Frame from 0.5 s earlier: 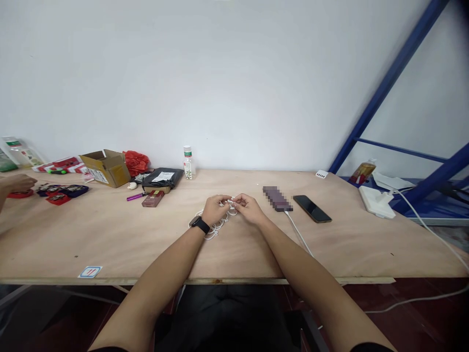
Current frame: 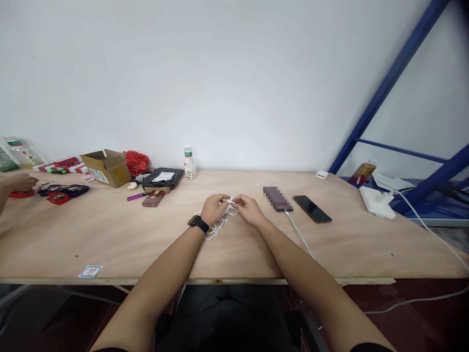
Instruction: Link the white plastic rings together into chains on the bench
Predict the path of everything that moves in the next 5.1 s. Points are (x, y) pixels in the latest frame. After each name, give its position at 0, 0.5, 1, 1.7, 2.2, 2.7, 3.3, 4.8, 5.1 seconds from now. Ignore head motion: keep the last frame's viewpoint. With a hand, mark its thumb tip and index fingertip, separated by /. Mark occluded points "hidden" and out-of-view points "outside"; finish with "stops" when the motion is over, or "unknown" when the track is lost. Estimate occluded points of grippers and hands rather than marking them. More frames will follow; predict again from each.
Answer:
pile of white plastic rings: (220, 219) (223, 211) (223, 206) (225, 190) stops
left hand: (225, 202)/(231, 199) (217, 240)/(217, 202) (225, 225)/(222, 197) (228, 203)/(223, 185) (223, 202)/(209, 190) (232, 198)/(235, 199) (227, 198)/(228, 198) (230, 203)/(230, 199) (227, 204)/(229, 205)
right hand: (232, 204)/(232, 202) (228, 218)/(230, 196) (223, 221)/(223, 195) (229, 193)/(227, 187) (233, 187)/(229, 185) (233, 192)/(229, 196) (233, 197)/(230, 194) (229, 202)/(228, 201) (231, 201)/(232, 196)

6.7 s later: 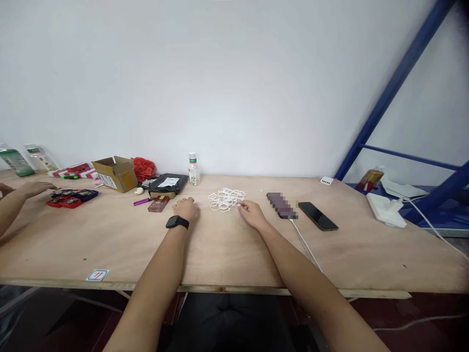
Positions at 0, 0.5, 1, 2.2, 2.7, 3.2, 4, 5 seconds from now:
white plastic ring: (193, 213) (182, 210) stops
white plastic ring: hidden hidden (224, 206) hidden (192, 211) stops
left hand: (199, 206)/(194, 201) (234, 210)/(236, 212) (234, 209)/(231, 200) (213, 215)/(213, 210) (215, 210)/(217, 205) (229, 206)/(230, 206) (234, 208)/(231, 211) (224, 215)/(222, 212)
right hand: (240, 206)/(236, 205) (234, 208)/(232, 208) (231, 208)/(229, 207) (231, 216)/(226, 205) (233, 217)/(231, 215) (236, 212)/(231, 213) (233, 206)/(233, 208) (236, 211)/(234, 211)

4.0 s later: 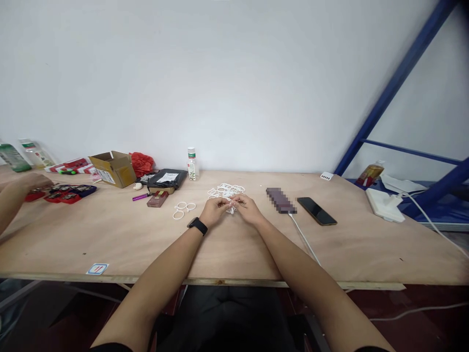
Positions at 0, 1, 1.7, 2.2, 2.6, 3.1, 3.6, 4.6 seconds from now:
left hand: (233, 203)/(231, 206) (223, 210)/(222, 207) (224, 201)/(224, 198) (228, 203)/(228, 205) (219, 203)/(211, 207) (211, 205)/(211, 206) (225, 208)/(223, 209) (216, 204)/(213, 202)

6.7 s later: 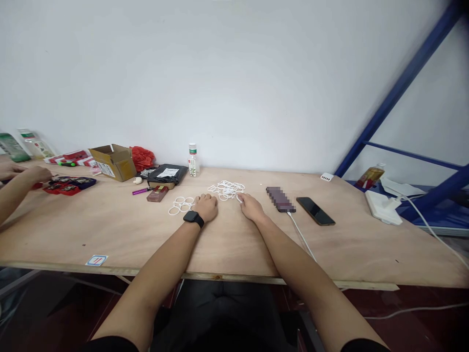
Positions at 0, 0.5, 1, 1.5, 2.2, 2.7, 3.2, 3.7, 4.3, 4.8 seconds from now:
white plastic ring: (207, 205) (191, 208) (191, 208) (191, 208) (191, 208) (191, 208) (191, 208) hidden hidden hidden
left hand: (215, 205)/(216, 205) (230, 203)/(228, 204) (232, 202)/(229, 206) (225, 198)/(223, 197) (218, 205)/(221, 201) (228, 212)/(228, 204) (226, 210)/(228, 203) (226, 208)/(228, 204) (221, 207)/(223, 206) (227, 204)/(226, 197)
right hand: (242, 203)/(237, 194) (230, 201)/(227, 201) (231, 202)/(228, 202) (230, 204)/(223, 197) (230, 210)/(225, 202) (234, 210)/(226, 198) (232, 206)/(228, 206) (229, 204)/(225, 204) (233, 204)/(229, 200) (233, 203)/(229, 194)

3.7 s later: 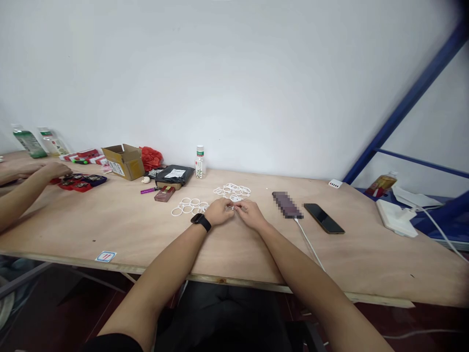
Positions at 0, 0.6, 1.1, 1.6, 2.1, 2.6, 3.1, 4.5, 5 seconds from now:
right hand: (235, 207)/(231, 207) (239, 208)/(235, 203) (239, 206)/(235, 197) (240, 212)/(235, 208) (238, 204)/(236, 205) (238, 206)/(236, 207) (242, 208)/(237, 201) (238, 206)/(235, 206) (235, 212)/(230, 208)

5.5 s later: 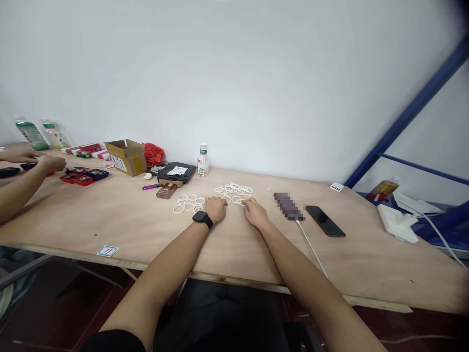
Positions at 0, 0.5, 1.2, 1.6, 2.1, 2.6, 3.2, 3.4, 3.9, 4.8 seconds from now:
left hand: (223, 208)/(227, 206) (233, 205)/(234, 203) (232, 202)/(235, 201) (230, 202)/(233, 200) (228, 200)/(231, 198) (234, 202)/(235, 200) (239, 204)/(238, 205) (237, 202)/(237, 204) (231, 201)/(232, 200) (234, 206)/(235, 208)
right hand: (245, 207)/(241, 202) (243, 205)/(239, 194) (244, 206)/(238, 196) (247, 201)/(242, 197) (253, 198)/(250, 194) (241, 203)/(237, 199) (240, 205)/(236, 206) (238, 206)/(235, 205) (239, 207)/(237, 199) (238, 207)/(237, 208)

